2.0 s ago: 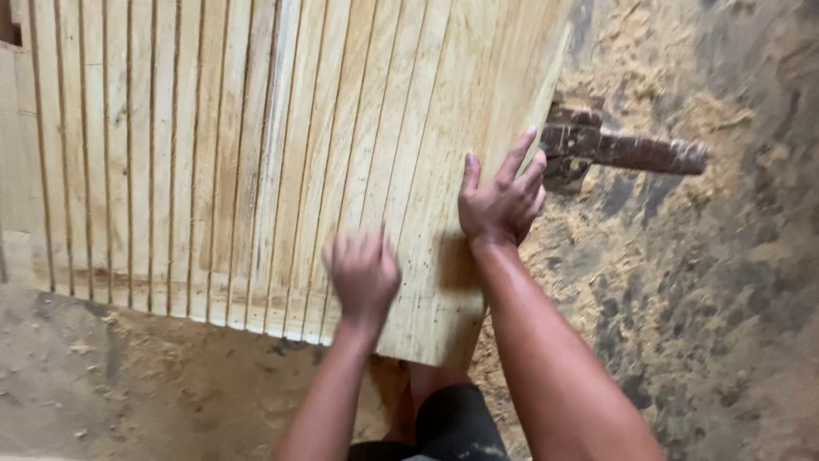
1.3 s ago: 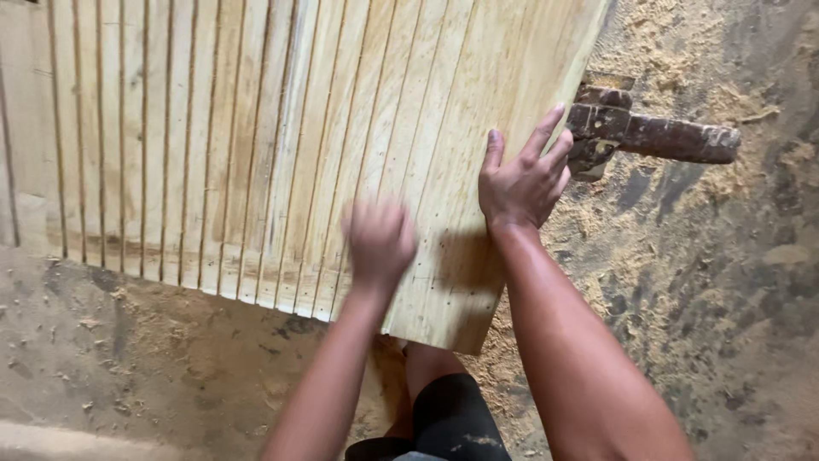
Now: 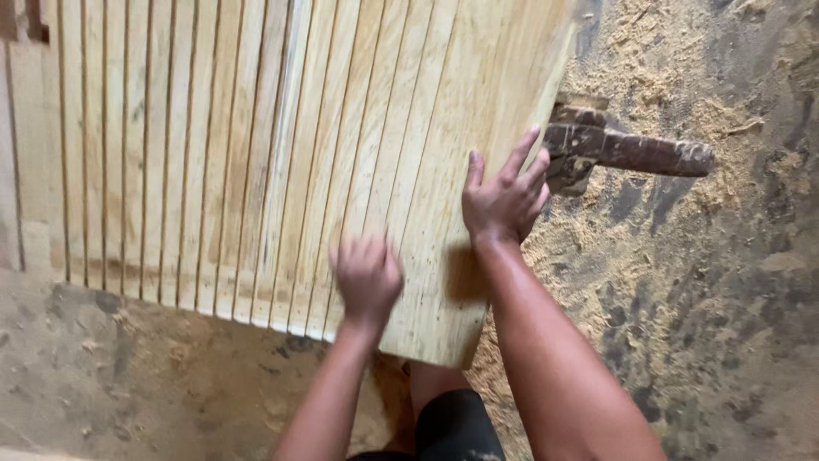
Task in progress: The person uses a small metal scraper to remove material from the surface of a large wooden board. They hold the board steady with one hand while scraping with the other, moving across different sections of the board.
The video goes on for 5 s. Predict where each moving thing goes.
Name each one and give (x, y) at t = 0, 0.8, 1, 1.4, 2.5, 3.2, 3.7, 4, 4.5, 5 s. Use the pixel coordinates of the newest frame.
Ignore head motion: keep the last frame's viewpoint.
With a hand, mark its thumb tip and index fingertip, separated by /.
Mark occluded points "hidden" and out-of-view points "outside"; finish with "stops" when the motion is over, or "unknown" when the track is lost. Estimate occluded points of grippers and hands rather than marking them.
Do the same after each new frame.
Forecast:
small thin metal scraper: hidden hidden hidden (370, 310) hidden (383, 303) (399, 280) (429, 158) hidden hidden
left hand: (384, 243)/(388, 254) (395, 213)/(396, 221) (420, 94)/(421, 99) (373, 315)/(368, 325) (393, 224)/(392, 227) (384, 306)/(378, 320) (402, 284)/(396, 293) (429, 170)/(426, 176) (435, 147)/(434, 152) (448, 83)/(448, 88)

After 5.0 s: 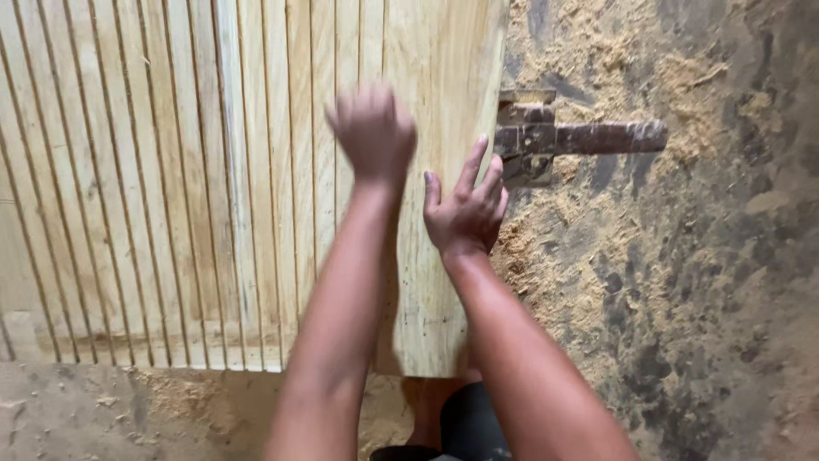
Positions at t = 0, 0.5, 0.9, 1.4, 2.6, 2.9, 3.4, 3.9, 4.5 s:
small thin metal scraper: hidden hidden (384, 111) (385, 101) (383, 96) (383, 94) hidden hidden hidden
left hand: (388, 103)/(389, 108) (386, 78)/(389, 89) (390, 118)/(389, 126) (388, 107)/(389, 116) (387, 29)/(391, 41) (388, 98)/(388, 104) (381, 149)/(382, 154) (379, 60)/(380, 72) (387, 111)/(384, 119)

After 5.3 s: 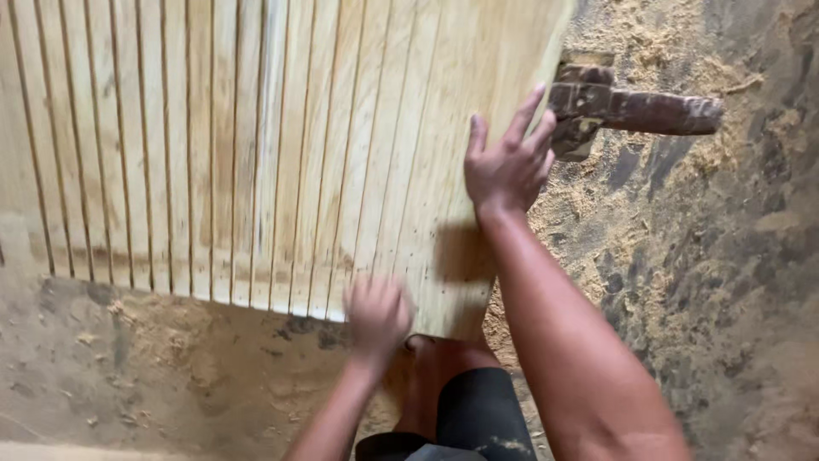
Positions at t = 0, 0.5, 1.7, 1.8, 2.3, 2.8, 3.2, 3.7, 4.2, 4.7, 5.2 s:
small thin metal scraper: hidden (378, 319) (353, 288) (356, 274) (359, 269) (361, 251) (362, 245) (366, 218) (365, 218) (358, 273) (360, 253)
left hand: (396, 294)/(395, 295) (382, 327)/(376, 338) (352, 300)/(349, 304) (354, 279)/(354, 286) (359, 267)/(359, 278) (360, 260)/(362, 278) (359, 257)/(361, 270) (361, 237)/(367, 247) (364, 233)/(368, 244) (358, 275)/(360, 287) (360, 251)/(364, 264)

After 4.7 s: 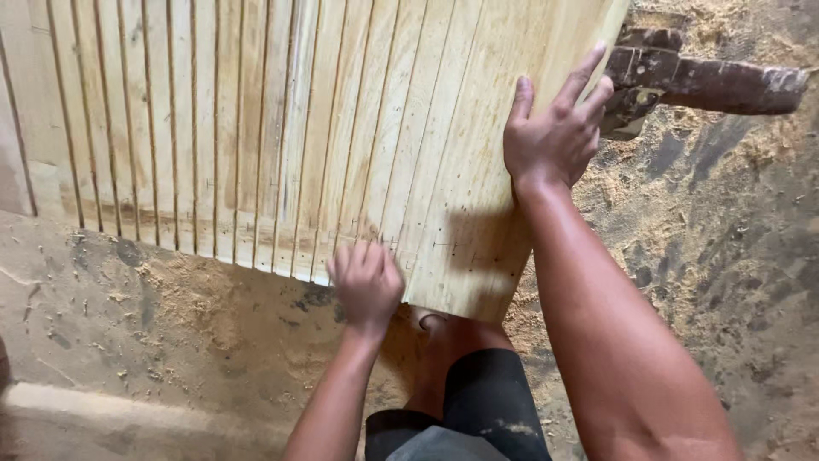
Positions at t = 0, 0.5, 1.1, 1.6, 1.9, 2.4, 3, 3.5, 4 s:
small thin metal scraper: (381, 239) (385, 219) (396, 153) (402, 125) (407, 106) (414, 70) (411, 52) (408, 60) (410, 42)
left hand: (381, 242)/(383, 254) (385, 216)/(388, 230) (393, 163)/(399, 178) (411, 97)/(412, 108) (419, 59)/(399, 64) outside outside outside outside
right hand: (528, 76)/(609, 43) (528, 69)/(612, 33) (528, 74)/(610, 39) (526, 76)/(610, 38) (522, 85)/(607, 49) (438, 80)/(455, 66) (411, 61)/(415, 56) (413, 63)/(412, 59) (413, 41)/(413, 36)

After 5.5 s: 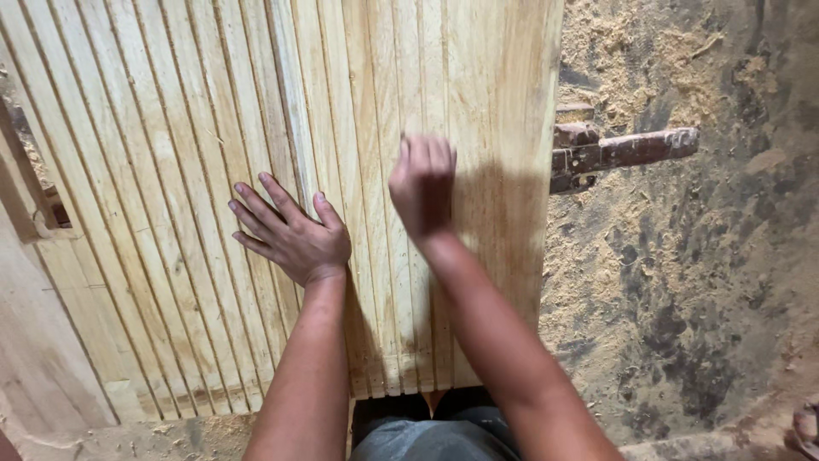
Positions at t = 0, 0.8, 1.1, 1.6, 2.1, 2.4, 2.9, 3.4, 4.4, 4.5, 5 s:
small thin metal scraper: (403, 138) (398, 41) (410, 233) (409, 227) (405, 174) (409, 224) (414, 300) (414, 303) (410, 270) (407, 226) (406, 222)
right hand: (409, 144)/(404, 141) (400, 57)/(397, 50) (415, 237)/(410, 239) (414, 230)/(411, 224) (409, 184)/(405, 184) (407, 166)/(405, 164) (416, 302)/(415, 302) (422, 307)/(418, 303) (415, 276)/(413, 275) (413, 247)/(409, 248) (412, 238)/(408, 235)

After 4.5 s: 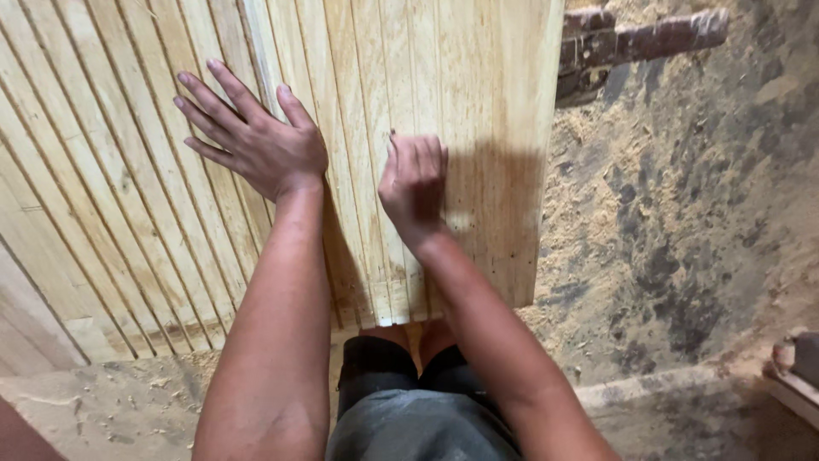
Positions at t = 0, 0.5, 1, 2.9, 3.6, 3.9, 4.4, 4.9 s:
small thin metal scraper: (392, 136) (390, 127) (396, 194) (409, 294) (404, 236) (408, 292) (401, 238) (402, 235)
right hand: (400, 160)/(395, 162) (398, 147)/(393, 144) (403, 204)/(399, 201) (414, 292)/(411, 293) (413, 250)/(409, 249) (415, 289)/(412, 285) (404, 244)/(406, 235) (403, 237)/(404, 236)

